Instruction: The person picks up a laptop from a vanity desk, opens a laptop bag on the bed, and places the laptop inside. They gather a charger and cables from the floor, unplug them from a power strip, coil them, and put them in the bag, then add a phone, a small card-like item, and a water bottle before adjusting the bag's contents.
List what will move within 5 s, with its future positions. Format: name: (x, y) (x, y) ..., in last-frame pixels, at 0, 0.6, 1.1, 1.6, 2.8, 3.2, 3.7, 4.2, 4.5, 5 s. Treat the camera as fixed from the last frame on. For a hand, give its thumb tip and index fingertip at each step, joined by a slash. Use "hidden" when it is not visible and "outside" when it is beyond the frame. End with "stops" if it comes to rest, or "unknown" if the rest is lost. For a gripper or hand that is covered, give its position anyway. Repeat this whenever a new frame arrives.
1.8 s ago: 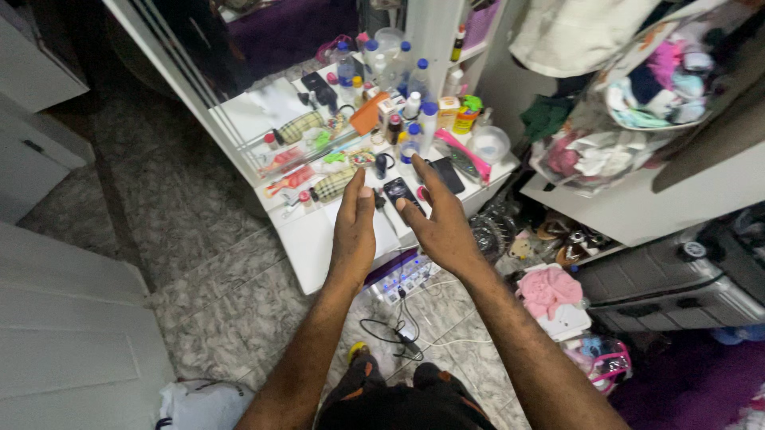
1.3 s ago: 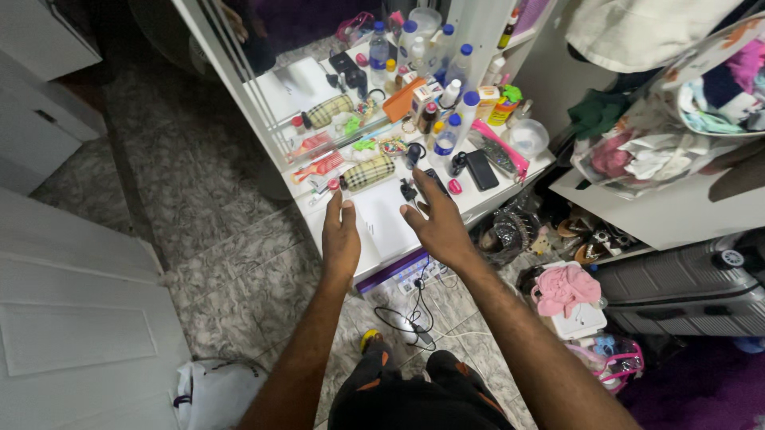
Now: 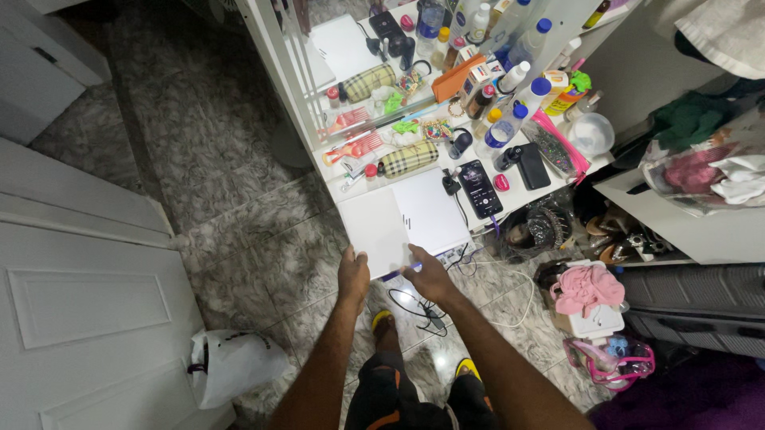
white notebook: (375, 232) (385, 241) (557, 279) outside outside outside outside outside outside outside
left hand: (363, 254)/(359, 243) (371, 254)/(374, 246) (456, 242)/(463, 233) outside outside outside outside outside outside outside
right hand: (400, 269)/(411, 245) (412, 265)/(419, 249) (515, 258)/(513, 244) outside outside outside outside outside outside outside

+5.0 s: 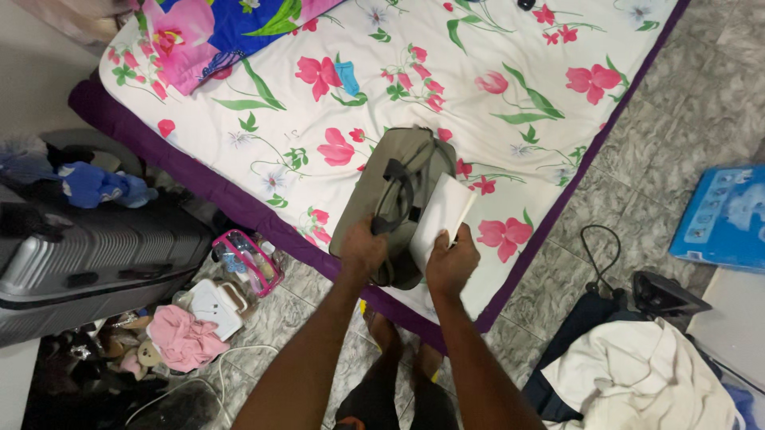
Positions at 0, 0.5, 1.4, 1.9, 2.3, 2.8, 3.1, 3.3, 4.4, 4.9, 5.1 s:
white notebook: (440, 221) (440, 229) (409, 214) hidden hidden hidden hidden hidden hidden hidden hidden
olive green laptop bag: (390, 203) (391, 203) (396, 206) (404, 205) (414, 209) (381, 193) stops
left hand: (384, 232)/(371, 213) (383, 227)/(379, 224) (383, 227)/(383, 228) (397, 231)/(391, 230) (396, 261)/(401, 269) (254, 428)/(269, 410) outside outside outside outside outside
right hand: (444, 232)/(448, 232) (442, 248)/(444, 244) (402, 234)/(398, 222) (401, 226)/(407, 220) (453, 241)/(451, 228) (313, 321)/(302, 294) outside outside outside outside outside

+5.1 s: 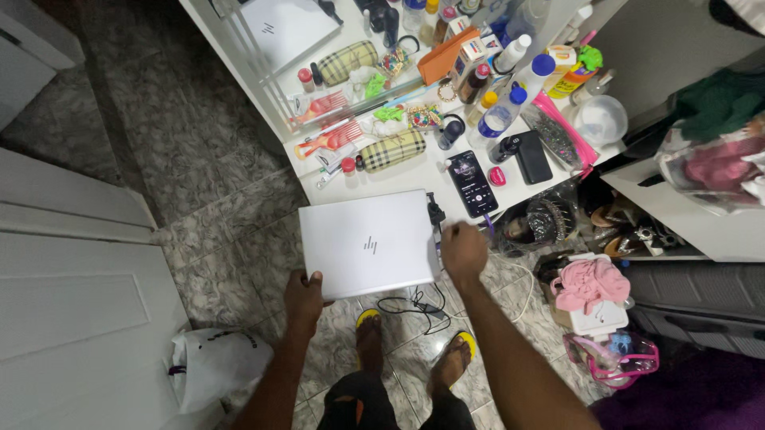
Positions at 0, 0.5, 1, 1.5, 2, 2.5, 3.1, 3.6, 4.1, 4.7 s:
silver HP laptop: (369, 245) (371, 244) (368, 247) (365, 242) (405, 232) (594, 365) outside outside outside outside
left hand: (318, 272)/(316, 273) (316, 272)/(313, 273) (315, 274)/(312, 271) (317, 270)/(315, 266) (354, 258)/(358, 254) (563, 392)/(564, 369) outside outside outside outside
right hand: (447, 227)/(451, 232) (427, 194)/(425, 188) (446, 224)/(442, 219) (442, 250)/(435, 256) (482, 275)/(482, 265) outside outside outside outside outside

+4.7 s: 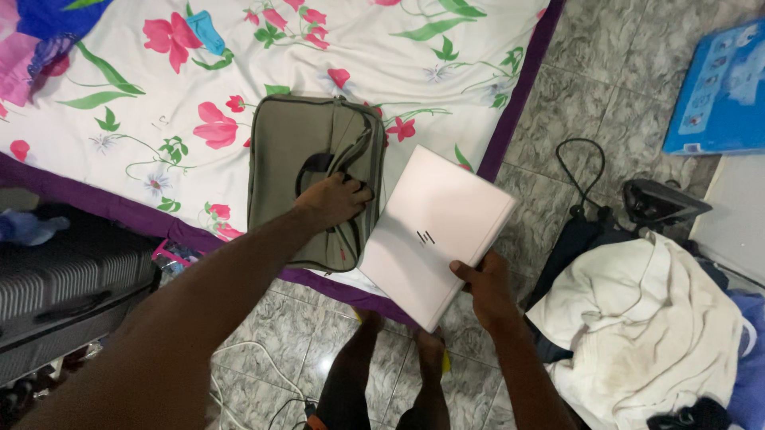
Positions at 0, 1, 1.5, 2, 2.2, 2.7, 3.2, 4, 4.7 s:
silver HP laptop: (435, 238) (431, 217) (376, 214) hidden hidden hidden hidden hidden hidden
olive green laptop bag: (313, 179) (301, 176) (316, 187) (339, 192) (338, 186) (220, 397) stops
left hand: (343, 211)/(355, 206) (349, 204)/(350, 193) (327, 234)/(325, 227) (363, 237)/(362, 224) (366, 247)/(377, 220) (283, 343)/(285, 330) outside outside outside
right hand: (453, 263)/(457, 257) (447, 245)/(451, 237) (383, 227)/(386, 207) (379, 211)/(385, 201) (393, 207)/(392, 196) (336, 262)/(330, 238) outside outside outside

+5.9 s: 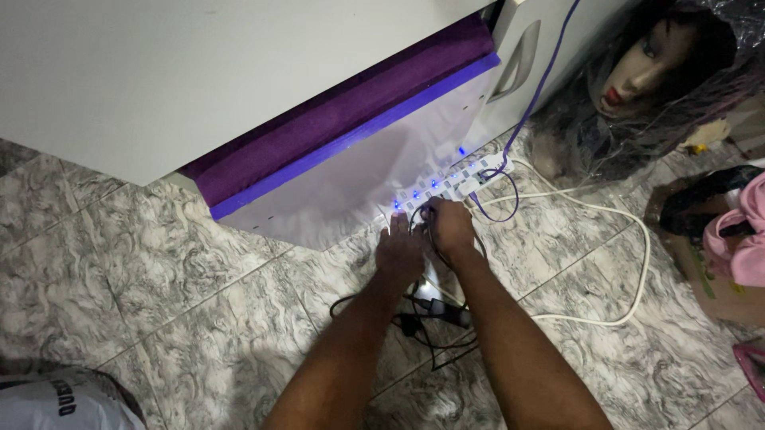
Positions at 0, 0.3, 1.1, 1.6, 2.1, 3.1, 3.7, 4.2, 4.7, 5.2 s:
black laptop charger with cable: (440, 311) (438, 315) (436, 281) (738, 184) hidden hidden hidden hidden hidden hidden
left hand: (416, 252)/(416, 224) (413, 258)/(414, 230) (448, 286)/(450, 298) unknown
right hand: (432, 211)/(427, 210) (432, 199)/(430, 201) (504, 130)/(509, 132) unknown

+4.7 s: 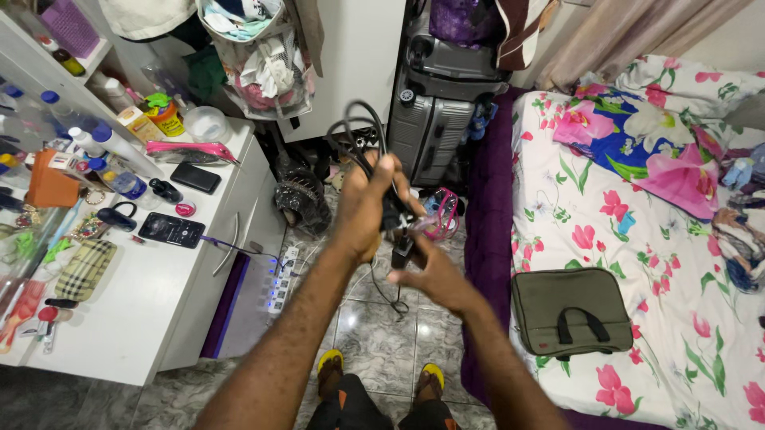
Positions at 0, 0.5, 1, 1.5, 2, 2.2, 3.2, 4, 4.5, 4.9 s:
black laptop charger with cable: (392, 209) (394, 237) (428, 235) (373, 183) (308, 160) (398, 216) (328, 156) (417, 234) (423, 252) (421, 245)
left hand: (386, 159)/(397, 171) (376, 193)/(384, 185) (447, 262)/(437, 223) (389, 182)/(391, 180) (315, 169)/(337, 157) (414, 242)/(407, 211) (348, 159)/(352, 137) (428, 250)/(431, 234) (417, 242)/(438, 237) (434, 270)/(429, 250)
right hand: (392, 272)/(395, 242) (463, 232)/(455, 236) (458, 195)/(446, 183) (405, 253)/(414, 217) (460, 257)/(457, 272) (489, 206)/(466, 208) (399, 298)/(404, 297) (473, 188)/(454, 193) (452, 197)/(441, 207) (445, 200)/(434, 211)

